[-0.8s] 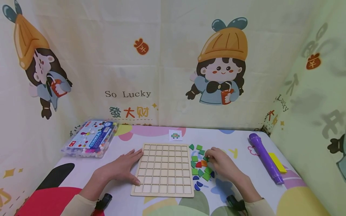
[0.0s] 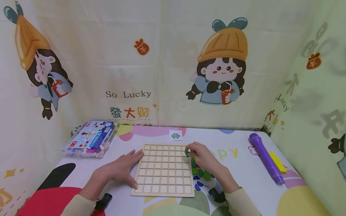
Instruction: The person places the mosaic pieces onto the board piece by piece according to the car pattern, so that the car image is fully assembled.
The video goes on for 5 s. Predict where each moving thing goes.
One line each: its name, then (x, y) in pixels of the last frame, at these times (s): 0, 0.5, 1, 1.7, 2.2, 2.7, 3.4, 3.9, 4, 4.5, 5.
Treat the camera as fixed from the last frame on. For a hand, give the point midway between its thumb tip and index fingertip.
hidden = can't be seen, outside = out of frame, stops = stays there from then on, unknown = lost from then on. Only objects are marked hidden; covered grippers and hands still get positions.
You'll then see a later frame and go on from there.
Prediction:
dark green quarter-circle tile: (187, 154) (175, 155) (166, 152) (158, 159) stops
light green square tile: (199, 147) (199, 147) (199, 147) (199, 147) (199, 147) (199, 147) (199, 147) (199, 147) (199, 147) (198, 148) (185, 150)
right hand: (186, 155) (175, 155) (166, 151) (157, 157) (159, 161) (166, 159) (190, 148) (199, 147) (199, 149) (199, 148) (186, 150)

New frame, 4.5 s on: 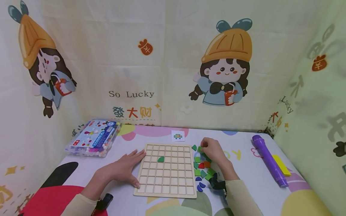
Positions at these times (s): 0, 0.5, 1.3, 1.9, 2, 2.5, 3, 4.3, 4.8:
light green square tile: (201, 149) (188, 151) (169, 158) stops
dark green quarter-circle tile: (194, 148) (194, 148) (194, 148) (194, 148) (194, 148) (194, 148) hidden (194, 149) (183, 154)
right hand: (201, 149) (189, 151) (170, 158) (167, 160) (167, 160) (172, 158) (188, 148) (195, 150) (184, 154)

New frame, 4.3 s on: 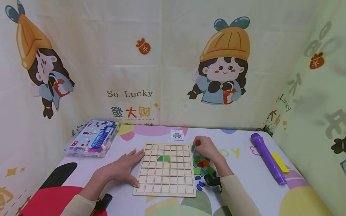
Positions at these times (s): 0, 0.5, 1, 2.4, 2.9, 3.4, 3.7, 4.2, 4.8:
dark green quarter-circle tile: (193, 148) (182, 153) (175, 158) stops
dark green quarter-circle tile: (204, 153) (204, 153) (204, 153) (204, 153) (203, 153) (202, 154) (202, 154) (192, 151) (176, 154)
right hand: (194, 149) (183, 153) (175, 159) (177, 158) (193, 151) (204, 155) (204, 155) (194, 152) (176, 155)

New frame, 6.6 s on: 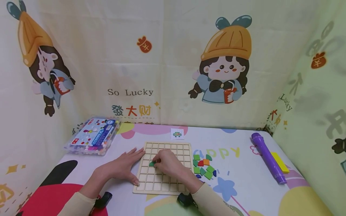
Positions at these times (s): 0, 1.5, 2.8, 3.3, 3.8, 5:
light green square tile: (197, 157) hidden (190, 152) (176, 155) (163, 163) (160, 163)
right hand: (152, 165) (190, 156) (189, 153) (176, 156) (163, 163) (161, 166)

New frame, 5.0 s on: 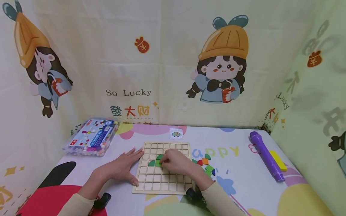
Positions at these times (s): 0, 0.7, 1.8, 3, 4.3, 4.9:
orange square tile: (205, 161) (205, 161) (205, 161) (201, 157) (167, 162) (165, 163)
right hand: (160, 166) (181, 154) (206, 159) (204, 159) (167, 162) (165, 165)

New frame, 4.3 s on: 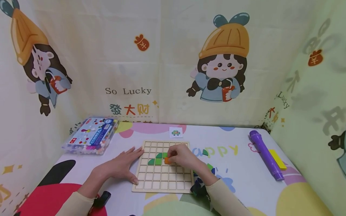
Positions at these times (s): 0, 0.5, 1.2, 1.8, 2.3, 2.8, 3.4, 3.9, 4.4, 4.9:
red square tile: (199, 162) (199, 162) (199, 162) (199, 162) (198, 163) (199, 162) (194, 161) (184, 161) (176, 161) (172, 162)
right hand: (167, 161) (165, 164) (171, 162) (196, 161) (200, 165) (200, 164) (195, 161) (184, 161) (176, 162) (172, 163)

